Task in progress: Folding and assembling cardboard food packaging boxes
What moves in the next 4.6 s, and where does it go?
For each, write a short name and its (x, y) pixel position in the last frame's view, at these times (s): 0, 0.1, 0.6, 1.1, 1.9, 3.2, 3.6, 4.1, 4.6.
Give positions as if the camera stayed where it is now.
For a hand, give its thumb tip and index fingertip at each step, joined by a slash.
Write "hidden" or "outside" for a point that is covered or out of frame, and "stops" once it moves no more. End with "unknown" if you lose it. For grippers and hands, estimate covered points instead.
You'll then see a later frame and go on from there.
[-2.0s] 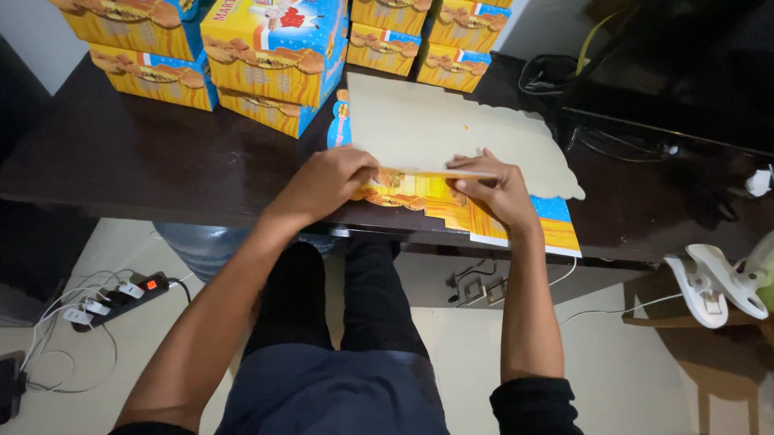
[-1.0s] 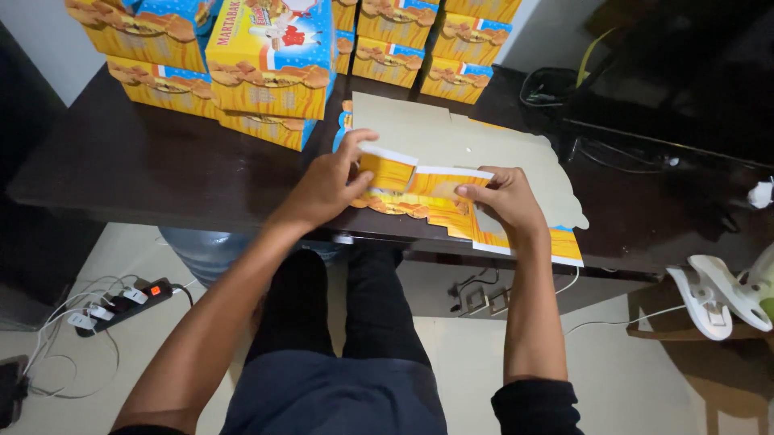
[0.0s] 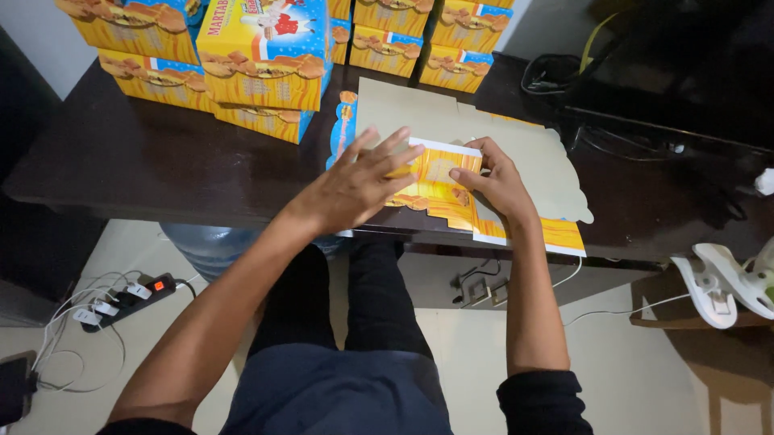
unfolded yellow cardboard box blank with grey inside: (464, 149) (464, 150) (465, 149) (464, 149) (464, 150) (448, 142) stops
left hand: (389, 191)/(412, 177) (398, 198)/(413, 174) (405, 210)/(419, 174) (410, 211)/(419, 179) (432, 212)/(439, 179) (467, 216)/(466, 172) (472, 196)/(461, 177) (462, 172)/(458, 158) (448, 175)/(495, 174)
right hand: (446, 178)/(459, 154) (446, 178)/(458, 154) (451, 173)/(461, 141) (444, 177)/(454, 140) (444, 183)/(450, 141) (474, 201)/(472, 173) (506, 172)/(493, 163) (482, 191)/(484, 175) (488, 182)/(488, 184)

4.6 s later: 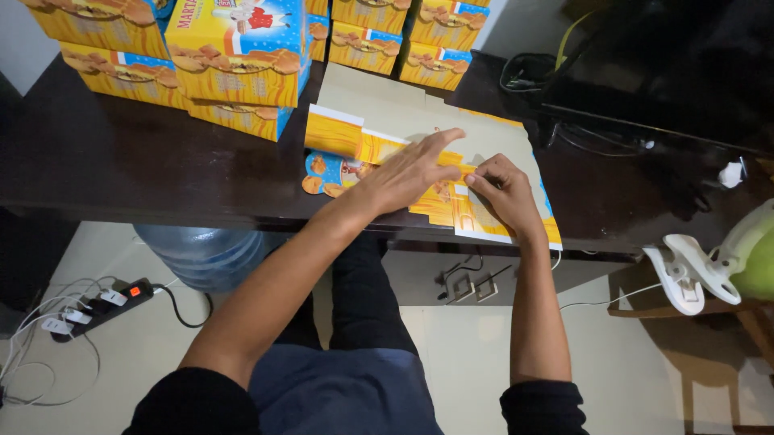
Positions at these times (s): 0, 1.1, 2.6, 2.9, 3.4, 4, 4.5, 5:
left hand: (427, 170)/(473, 169) (448, 192)/(465, 177) (450, 177)/(455, 179) (457, 193)/(456, 188) (470, 182)/(454, 187) (465, 182)/(475, 166) (462, 192)/(498, 199) (482, 215)/(499, 194)
right hand: (467, 177)/(468, 179) (476, 175)/(474, 159) (521, 204)/(522, 184) (521, 201)/(521, 189) (520, 198)/(528, 206) (516, 201)/(522, 192) (513, 196)/(520, 189) (527, 194)/(525, 180)

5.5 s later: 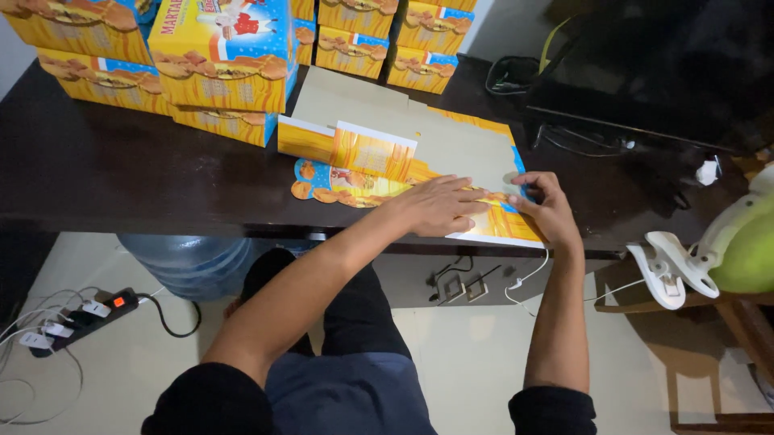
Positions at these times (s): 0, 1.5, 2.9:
unfolded yellow cardboard box blank with grey inside: (409, 139) (409, 138) (476, 197)
left hand: (472, 223)/(488, 208) (468, 209)/(492, 192) (496, 310)/(525, 300)
right hand: (507, 197)/(515, 179) (500, 211)/(509, 197) (537, 285)/(552, 298)

